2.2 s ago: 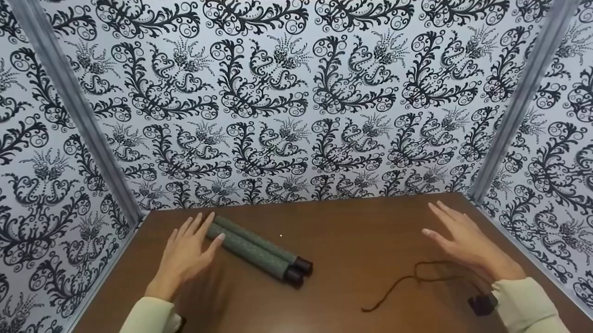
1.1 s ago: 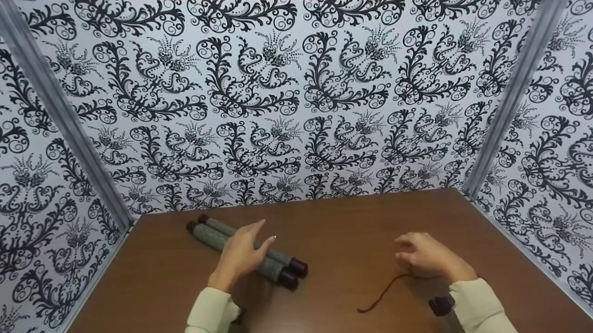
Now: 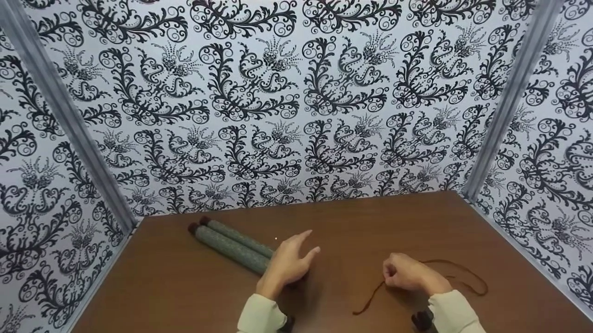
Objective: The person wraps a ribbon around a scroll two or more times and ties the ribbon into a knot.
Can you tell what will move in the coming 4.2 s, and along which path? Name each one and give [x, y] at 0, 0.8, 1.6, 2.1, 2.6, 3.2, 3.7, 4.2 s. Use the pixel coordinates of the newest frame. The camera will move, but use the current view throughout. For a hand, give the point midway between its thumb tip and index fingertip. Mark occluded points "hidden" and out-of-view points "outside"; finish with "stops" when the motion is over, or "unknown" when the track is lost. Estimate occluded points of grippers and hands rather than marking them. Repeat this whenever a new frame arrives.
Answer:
thin brown ribbon: [435, 262] [410, 268] [400, 263] [397, 262] [396, 263] [317, 270] [325, 270] [327, 267]
left hand: [317, 241] [334, 262] [336, 269] [330, 272] [325, 270] [303, 269] [284, 274] [270, 273]
right hand: [390, 282] [351, 274] [337, 269] [333, 270] [331, 270] [338, 269] [351, 266] [365, 262]

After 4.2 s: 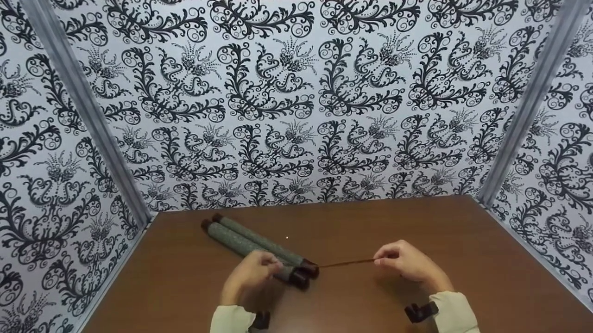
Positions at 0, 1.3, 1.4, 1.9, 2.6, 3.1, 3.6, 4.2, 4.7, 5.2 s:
thin brown ribbon: [352, 263] [347, 273] [347, 273] [347, 278] [344, 272] [343, 277] [343, 278] [338, 291] [330, 296] [324, 276]
left hand: [282, 271] [252, 288] [251, 289] [249, 286] [242, 279] [244, 281] [250, 272] [265, 280] [264, 297] [263, 300]
right hand: [377, 264] [409, 273] [411, 274] [417, 276] [419, 268] [417, 269] [414, 264] [382, 252] [342, 244] [299, 250]

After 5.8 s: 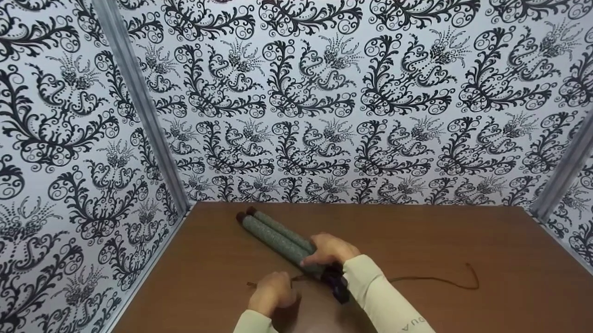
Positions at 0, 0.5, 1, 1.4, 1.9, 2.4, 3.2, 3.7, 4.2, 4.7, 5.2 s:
green double-roller scroll: [290, 244] [290, 244] [297, 238] [297, 220] [302, 199] [327, 206] [353, 234] [366, 255] [369, 270] [369, 275] [366, 271]
right hand: [308, 257] [311, 259] [317, 248] [321, 238] [326, 226] [352, 235] [375, 260] [384, 278] [383, 294] [376, 297] [365, 269]

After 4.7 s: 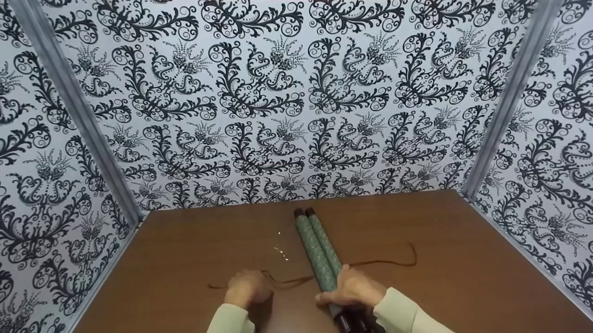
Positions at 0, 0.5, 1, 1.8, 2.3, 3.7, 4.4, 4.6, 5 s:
left hand: [263, 291] [260, 290] [260, 287] [259, 291] [259, 293] [258, 284] [288, 260] [295, 258] [298, 263]
right hand: [334, 283] [323, 258] [319, 253] [320, 251] [322, 253] [329, 263] [351, 259] [349, 262] [352, 267]

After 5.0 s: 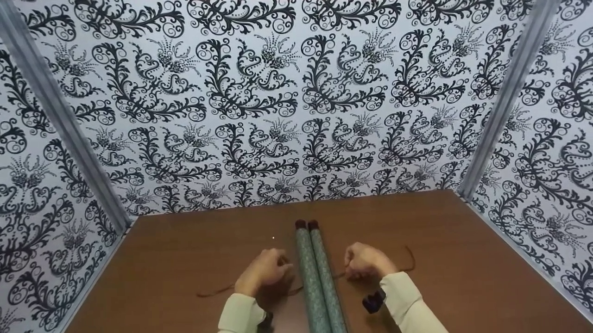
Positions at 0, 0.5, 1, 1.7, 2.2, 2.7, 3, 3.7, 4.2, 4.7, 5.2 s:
thin brown ribbon: [301, 289] [302, 287] [301, 282] [305, 253] [307, 253] [314, 259] [313, 257] [314, 254] stops
left hand: [293, 269] [286, 295] [289, 276] [302, 249] [311, 250] unknown
right hand: [349, 273] [350, 274] [333, 258] [310, 256] [305, 260] [310, 248] stops

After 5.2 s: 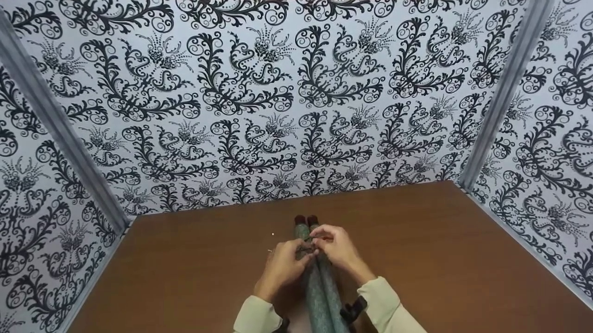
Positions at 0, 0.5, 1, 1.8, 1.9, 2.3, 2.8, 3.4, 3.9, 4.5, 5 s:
thin brown ribbon: [311, 246] [311, 251] [315, 251] [317, 251] [317, 251] [316, 252] [316, 258] [318, 265] stops
left hand: [313, 254] [312, 252] [312, 254] [303, 255] [303, 255] [300, 256] [297, 258] [290, 266] [291, 267] [305, 251] [308, 252]
right hand: [314, 242] [314, 262] [321, 258] [337, 249] [339, 247] [347, 239] [359, 253] [369, 268] [363, 268] [330, 257] [329, 261]

